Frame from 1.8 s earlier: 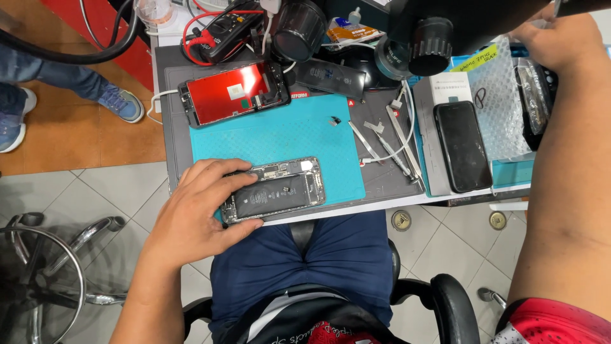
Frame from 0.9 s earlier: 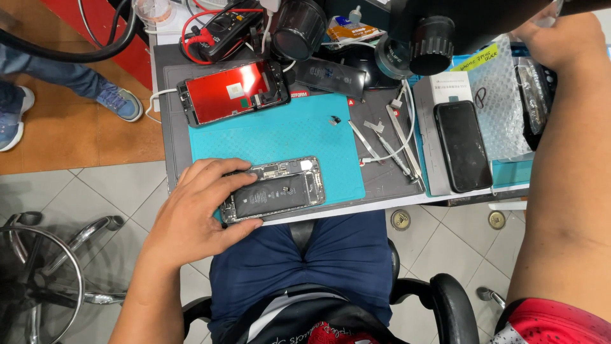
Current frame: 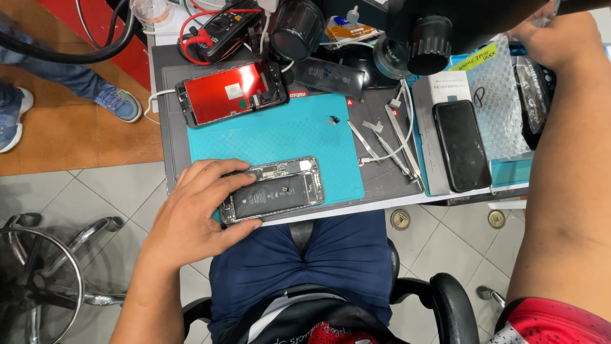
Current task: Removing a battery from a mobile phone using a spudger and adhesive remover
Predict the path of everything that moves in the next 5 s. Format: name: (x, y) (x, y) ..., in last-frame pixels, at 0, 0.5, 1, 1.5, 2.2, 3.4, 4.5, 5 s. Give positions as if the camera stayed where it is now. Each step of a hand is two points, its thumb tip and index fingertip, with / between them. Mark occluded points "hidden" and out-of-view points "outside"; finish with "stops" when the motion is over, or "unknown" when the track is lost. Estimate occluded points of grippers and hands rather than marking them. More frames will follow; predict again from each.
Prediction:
right hand: (514, 30)/(521, 29) (512, 29)/(519, 28) (514, 30)/(523, 32) (514, 26)/(528, 35) (513, 27)/(533, 26) (512, 26)/(531, 33) (513, 28)/(524, 29) (511, 28)/(525, 29)

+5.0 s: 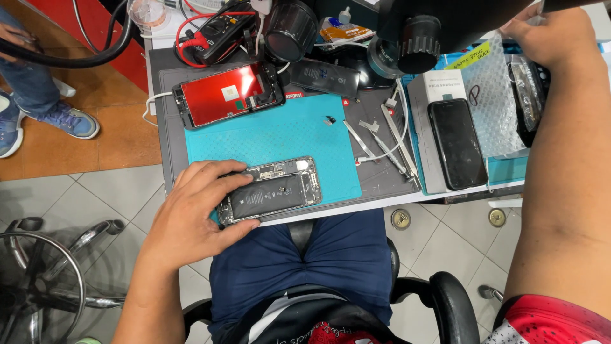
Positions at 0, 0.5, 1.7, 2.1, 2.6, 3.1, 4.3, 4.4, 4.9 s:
right hand: (506, 26)/(519, 28) (508, 27)/(520, 28) (507, 25)/(520, 26) (509, 22)/(523, 21) (508, 24)/(525, 29) (507, 17)/(527, 11) (504, 23)/(521, 26) (507, 21)/(528, 10) (508, 20)/(524, 21)

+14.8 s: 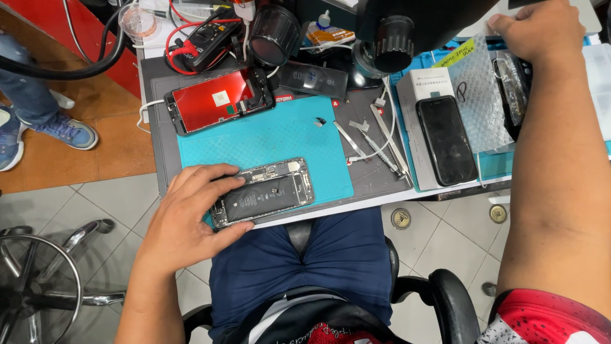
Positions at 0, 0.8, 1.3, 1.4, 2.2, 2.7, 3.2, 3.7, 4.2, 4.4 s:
flat metal spudger: (349, 140) (349, 140) (349, 140) (349, 140) (349, 140) (352, 153) (380, 185) (274, 210) (282, 202) (279, 207)
opened phone with black battery: (263, 192) (262, 192) (261, 189) (261, 190) (262, 194) (258, 194) (253, 195) (249, 195) stops
right hand: (492, 18)/(513, 20) (535, 13)/(557, 5) unknown

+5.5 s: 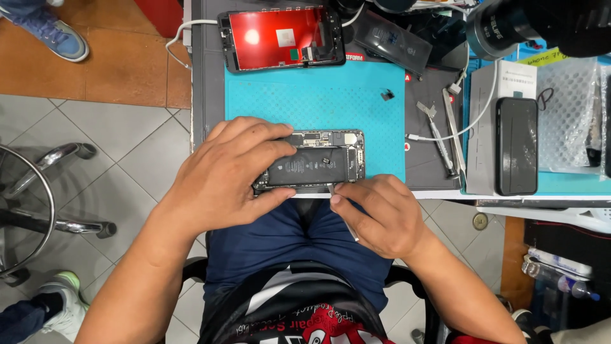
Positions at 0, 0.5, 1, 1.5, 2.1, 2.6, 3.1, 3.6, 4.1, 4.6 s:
flat metal spudger: (343, 213) (344, 216) (358, 187) (349, 195) (337, 193) (340, 212) (342, 210) (346, 210) stops
right hand: (339, 203)/(335, 201) (339, 201)/(336, 201) (366, 196)/(357, 181) (368, 207)/(351, 185) (337, 193)/(342, 201) (339, 206)/(338, 209) (339, 198)/(342, 204) (344, 195)/(345, 197) stops

